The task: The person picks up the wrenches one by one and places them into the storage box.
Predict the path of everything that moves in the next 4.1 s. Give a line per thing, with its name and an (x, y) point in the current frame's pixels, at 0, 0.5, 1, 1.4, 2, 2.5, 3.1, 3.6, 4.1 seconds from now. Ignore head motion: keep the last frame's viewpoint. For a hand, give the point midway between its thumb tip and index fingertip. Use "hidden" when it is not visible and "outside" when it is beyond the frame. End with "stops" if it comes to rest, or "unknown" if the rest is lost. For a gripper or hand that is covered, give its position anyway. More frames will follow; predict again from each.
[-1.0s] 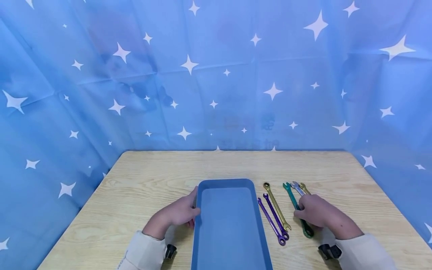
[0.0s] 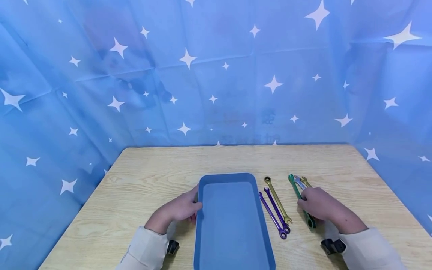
green wrench: (301, 201) (289, 193) (272, 195) (264, 202) (259, 210) (256, 214) stops
right hand: (307, 206) (298, 197) (280, 203) (266, 202) (263, 211) (262, 215) stops

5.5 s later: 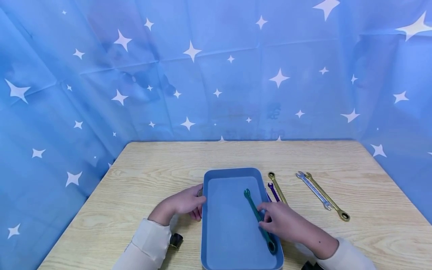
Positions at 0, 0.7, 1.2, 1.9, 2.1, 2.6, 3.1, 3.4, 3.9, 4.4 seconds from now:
right hand: (261, 217) (261, 215) (260, 216) (261, 207) (267, 202) (273, 197) (277, 196) (277, 200) (280, 208) (281, 212)

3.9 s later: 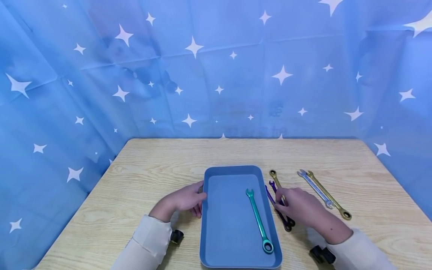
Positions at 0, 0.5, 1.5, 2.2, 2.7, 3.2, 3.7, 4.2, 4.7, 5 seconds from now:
right hand: (281, 206) (282, 210) (289, 211) (292, 214) (292, 212) (290, 211) (292, 210) (289, 206) (285, 203) (279, 207)

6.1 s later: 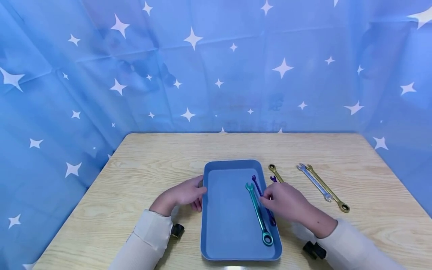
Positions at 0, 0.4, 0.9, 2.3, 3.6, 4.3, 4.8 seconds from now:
right hand: (271, 205) (270, 204) (269, 205) (267, 206) (287, 187) (293, 189) (292, 192)

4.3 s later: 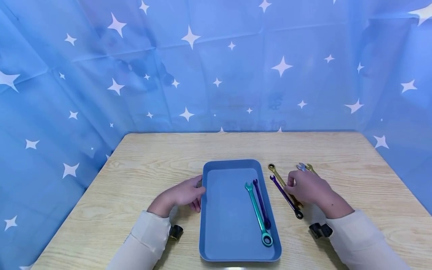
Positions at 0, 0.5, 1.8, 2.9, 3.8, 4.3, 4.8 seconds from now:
gold wrench: (286, 187) (286, 187) (290, 188) (293, 187) (292, 185) (288, 179) (285, 173)
right hand: (293, 189) (292, 192) (300, 192) (300, 190) (301, 187) (297, 182) (294, 176)

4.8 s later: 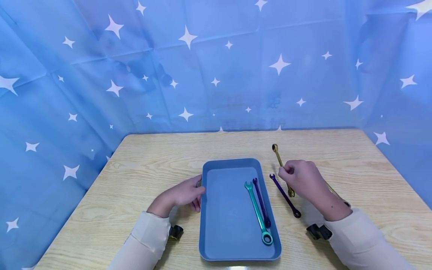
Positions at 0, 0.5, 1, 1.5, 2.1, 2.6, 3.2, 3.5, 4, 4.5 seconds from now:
gold wrench: (283, 171) (278, 172) (274, 173) (269, 177) (265, 183) (260, 186) (256, 190) (256, 191) (254, 195) (253, 199)
right hand: (293, 174) (283, 175) (276, 174) (270, 175) (265, 180) (262, 184) (260, 188) (259, 188) (257, 191) (257, 196)

